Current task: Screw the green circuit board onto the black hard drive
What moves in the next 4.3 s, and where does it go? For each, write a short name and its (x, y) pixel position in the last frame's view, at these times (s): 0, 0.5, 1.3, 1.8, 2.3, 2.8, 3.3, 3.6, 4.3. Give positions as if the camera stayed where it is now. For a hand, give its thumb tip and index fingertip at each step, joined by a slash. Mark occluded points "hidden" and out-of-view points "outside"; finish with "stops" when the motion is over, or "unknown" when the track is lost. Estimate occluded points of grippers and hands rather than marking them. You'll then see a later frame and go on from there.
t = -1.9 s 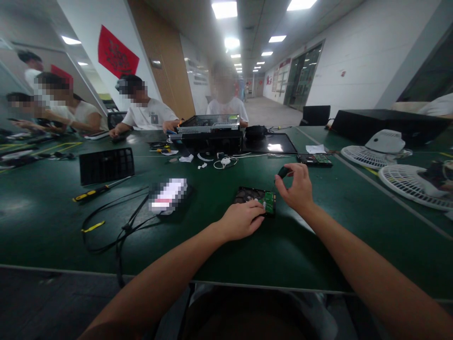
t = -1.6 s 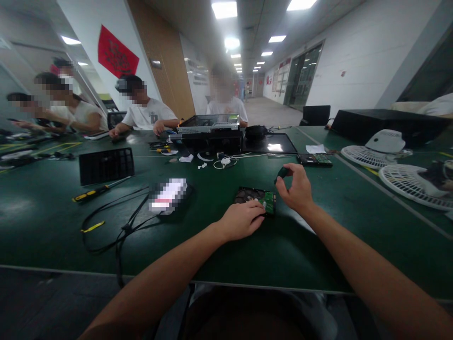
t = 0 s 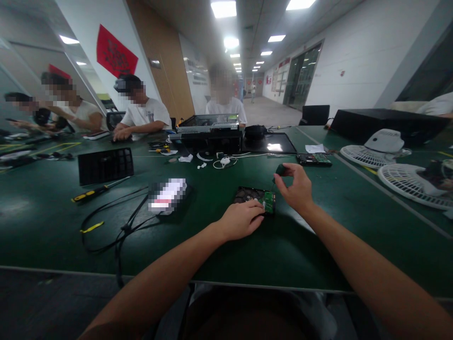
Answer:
dark green screwdriver: (279, 173) (279, 173) (279, 173) (280, 174) (290, 167) (324, 180) (313, 182) (313, 182) (279, 192)
left hand: (263, 218)/(266, 213) (263, 218)/(267, 214) (263, 218)/(267, 214) (263, 218)/(267, 214) (262, 217)/(267, 211) (250, 199)/(249, 193) (260, 216)/(247, 189) (257, 215)/(248, 189) (253, 206)/(246, 187)
right hand: (276, 176)/(283, 165) (277, 176)/(283, 166) (277, 177)/(284, 166) (274, 176)/(285, 163) (287, 168)/(295, 155) (320, 180)/(321, 181) (308, 180)/(308, 180) (310, 181)/(310, 182) (273, 193)/(272, 195)

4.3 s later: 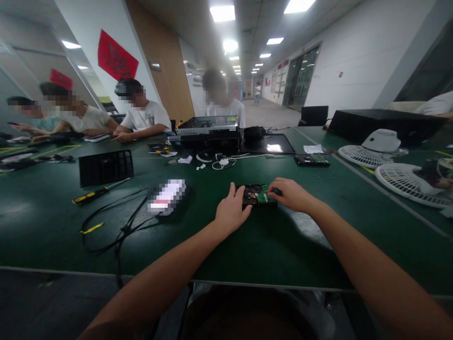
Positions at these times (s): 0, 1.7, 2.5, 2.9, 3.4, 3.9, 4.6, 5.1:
dark green screwdriver: (276, 192) hidden (285, 174) (283, 175) (282, 176) stops
left hand: (251, 205)/(244, 187) (251, 209)/(238, 186) (247, 205)/(241, 186) (247, 205)/(243, 187) (246, 205)/(243, 188) (264, 219)/(265, 201) stops

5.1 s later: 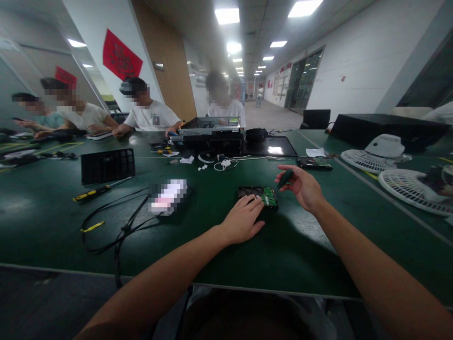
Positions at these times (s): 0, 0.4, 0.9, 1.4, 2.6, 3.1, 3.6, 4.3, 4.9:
right hand: (292, 165)/(281, 166) (289, 165)/(278, 169) (289, 167)/(280, 172) (289, 168)/(281, 173) (286, 170)/(279, 176) (287, 171)/(278, 176) (289, 170)/(281, 177) (292, 173)/(279, 177) (290, 175)/(281, 179)

